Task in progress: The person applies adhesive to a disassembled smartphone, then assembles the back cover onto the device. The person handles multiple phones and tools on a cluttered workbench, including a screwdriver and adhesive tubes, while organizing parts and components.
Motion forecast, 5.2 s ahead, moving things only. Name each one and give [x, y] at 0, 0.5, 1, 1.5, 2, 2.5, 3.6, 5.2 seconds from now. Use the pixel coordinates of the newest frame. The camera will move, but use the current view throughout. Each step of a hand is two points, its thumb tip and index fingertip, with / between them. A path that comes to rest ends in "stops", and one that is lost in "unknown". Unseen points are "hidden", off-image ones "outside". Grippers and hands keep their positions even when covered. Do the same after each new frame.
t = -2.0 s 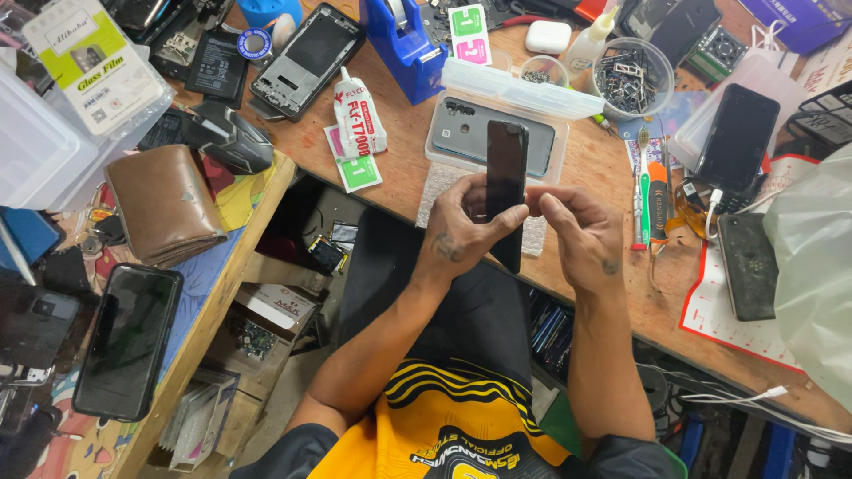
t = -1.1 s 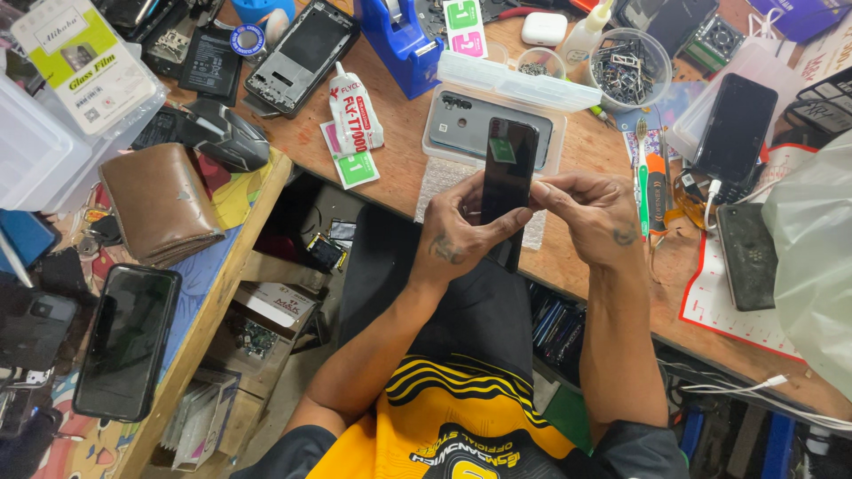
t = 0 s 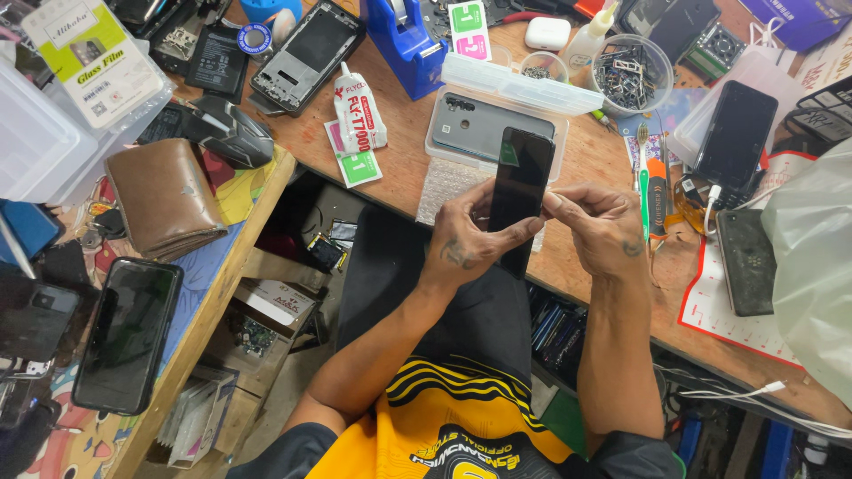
black realme smartphone: [520, 180] [520, 179] [515, 179] [507, 179] [504, 179] [501, 181] [497, 179] [502, 189]
left hand: [541, 221]/[531, 193] [540, 222]/[529, 192] [534, 222]/[525, 189] [526, 222]/[516, 192] [521, 224]/[512, 195] [520, 224]/[512, 196] [482, 190]/[476, 168] outside
right hand: [554, 200]/[549, 196] [551, 199]/[547, 196] [548, 199]/[544, 196] [541, 197]/[537, 194] [539, 198]/[534, 194] [537, 200]/[534, 195] [522, 205]/[523, 163] [530, 193]/[522, 179]

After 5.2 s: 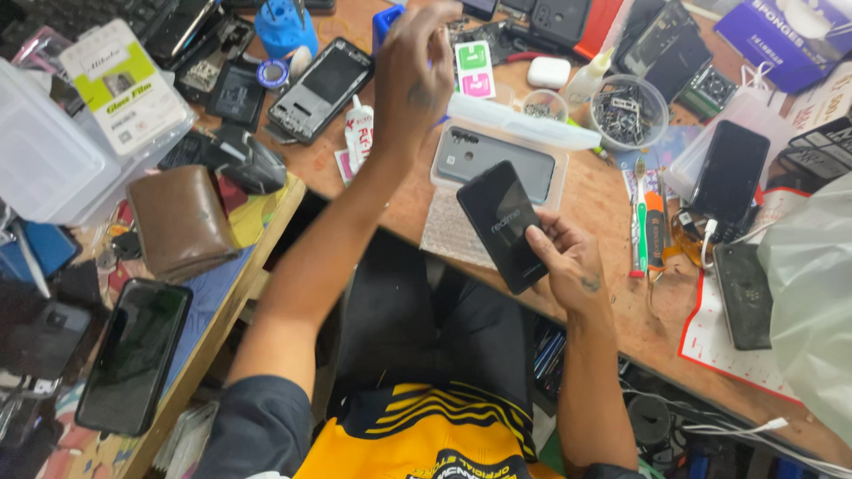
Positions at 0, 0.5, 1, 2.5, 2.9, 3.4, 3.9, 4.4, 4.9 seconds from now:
left hand: [440, 36]/[447, 27] outside outside [435, 257]/[426, 241] [431, 258]/[426, 241] [429, 257]/[425, 238] [428, 256]/[423, 239] [429, 259]/[425, 240] [432, 267]/[424, 239]
right hand: [531, 231]/[523, 216] [535, 229]/[527, 211] [542, 229]/[536, 214] [493, 267]/[520, 221] [498, 282]/[515, 214] [497, 279]/[518, 210] [497, 276]/[519, 221] [492, 276]/[522, 226] [464, 259]/[475, 232]

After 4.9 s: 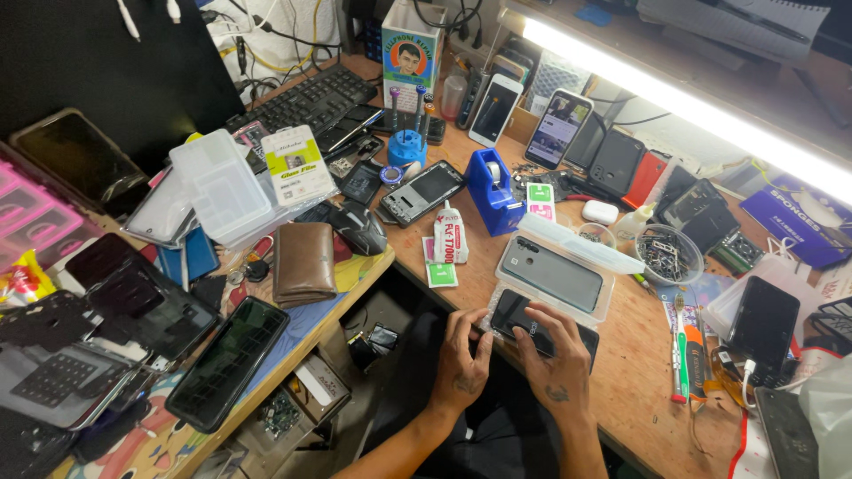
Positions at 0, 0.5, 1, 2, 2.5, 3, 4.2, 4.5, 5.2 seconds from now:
black realme smartphone: [539, 329] [520, 312] stops
glossy black vivo phone panel: [149, 306] [149, 306] [149, 306] [149, 306] [136, 315] [158, 275] [136, 282] [132, 286] [104, 313]
black plastic phone midframe: hidden [57, 328] [57, 328] [57, 328] [57, 328] [57, 328] [64, 334] [83, 331] [51, 338]
left hand: [489, 334]/[485, 309] [492, 356]/[481, 307] [478, 362]/[473, 309] [216, 366]/[218, 363] [214, 374]/[210, 373] [244, 364]/[245, 365] [190, 360]/[159, 354] [174, 360]/[150, 355] [229, 325]/[206, 304]
right hand: [519, 329]/[531, 308] [507, 347]/[516, 326] [477, 326]/[484, 307] [234, 308]/[230, 280] [147, 373]/[153, 305] [162, 294]/[174, 275] [158, 304]/[174, 267] [156, 307]/[171, 269] [143, 348]/[149, 288]

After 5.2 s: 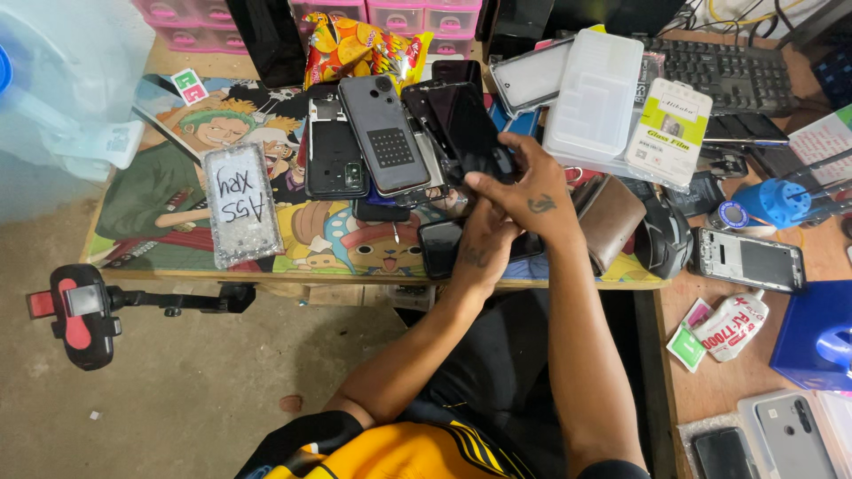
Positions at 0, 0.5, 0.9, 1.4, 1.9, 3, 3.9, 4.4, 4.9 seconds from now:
black smartphone in black case: [446, 247] [446, 247] [446, 247] [446, 247] [446, 247] [487, 246] [536, 213] [459, 253] [467, 241]
grey phone stack with dotted patch: [383, 133] [383, 133] [389, 125] [402, 104] [397, 115] [401, 125] stops
glossy black vivo phone panel: [470, 130] [463, 120] [497, 128] stops
left hand: [520, 220]/[517, 185] [391, 205]/[371, 184] [419, 195]/[382, 159] [471, 190]/[431, 145] [430, 193]/[397, 154] [437, 219]/[444, 213] [353, 218]/[353, 218] [427, 224]/[432, 217] [574, 233]/[560, 198]
right hand: [469, 182]/[503, 136] [441, 185]/[452, 134] [427, 203]/[407, 158] [446, 189]/[446, 139] [432, 198]/[422, 152] [506, 284]/[504, 219] [517, 213]/[522, 156] [465, 287]/[461, 228] [576, 251]/[634, 217]

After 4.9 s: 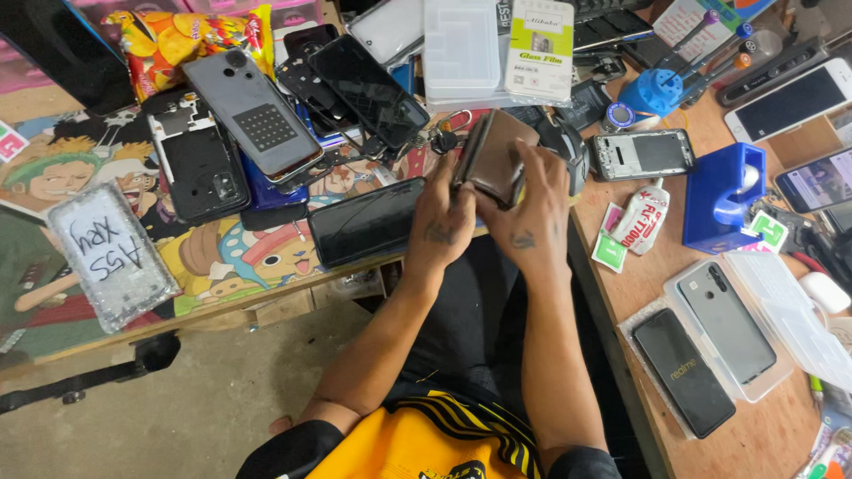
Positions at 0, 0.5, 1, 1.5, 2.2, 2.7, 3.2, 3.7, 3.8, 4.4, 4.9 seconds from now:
brown leather wallet: [495, 157] [549, 149] [375, 160] [57, 208] [70, 186] [109, 217] stops
black computer mouse: [567, 149] [567, 149] [567, 149] [567, 149] [567, 149] [567, 149] [567, 149] [558, 160] [543, 163] [510, 159] [508, 163]
left hand: [470, 177]/[449, 146] [570, 231]/[574, 181] [373, 237]/[362, 230] [26, 290]/[8, 271] [52, 248]/[30, 219] [87, 244]/[66, 219] [476, 205]/[480, 182] [504, 190]/[511, 176] [499, 190]/[505, 172] [505, 189]/[502, 163] [503, 189]/[500, 162]
right hand: [477, 195]/[519, 146] [547, 190]/[583, 151] [380, 222]/[399, 144] [104, 271]/[50, 177] [89, 254]/[39, 185] [198, 240]/[182, 168] [484, 207]/[496, 174] [544, 180]/[594, 136] [526, 184]/[578, 143] [498, 198]/[548, 157] [589, 186]/[615, 163]

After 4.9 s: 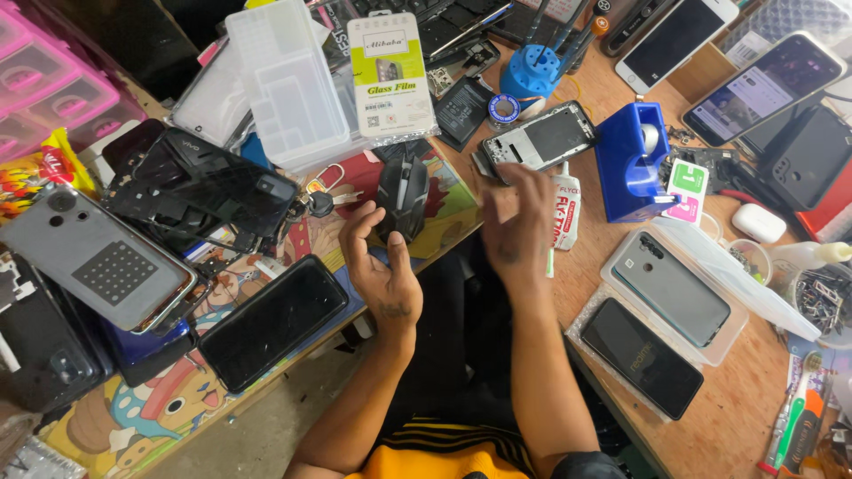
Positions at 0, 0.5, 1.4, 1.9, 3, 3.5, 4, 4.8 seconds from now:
disassembled phone frame with silver interior: [538, 141] [538, 141] [538, 141] [538, 141] [567, 119] [566, 131] [571, 122] [558, 146]
left hand: [395, 236]/[381, 210] [397, 238]/[384, 216] [396, 239]/[384, 218] [512, 201]/[511, 180] [538, 146]/[518, 122] [541, 176]/[523, 127] [542, 152]/[521, 117] [521, 194]/[514, 164]
right hand: [487, 196]/[502, 167] [500, 184]/[512, 176] [515, 176]/[521, 173] [552, 196]/[549, 182] [667, 225]/[676, 212] [647, 232]/[655, 219] [666, 238]/[675, 224] [658, 262]/[668, 248]

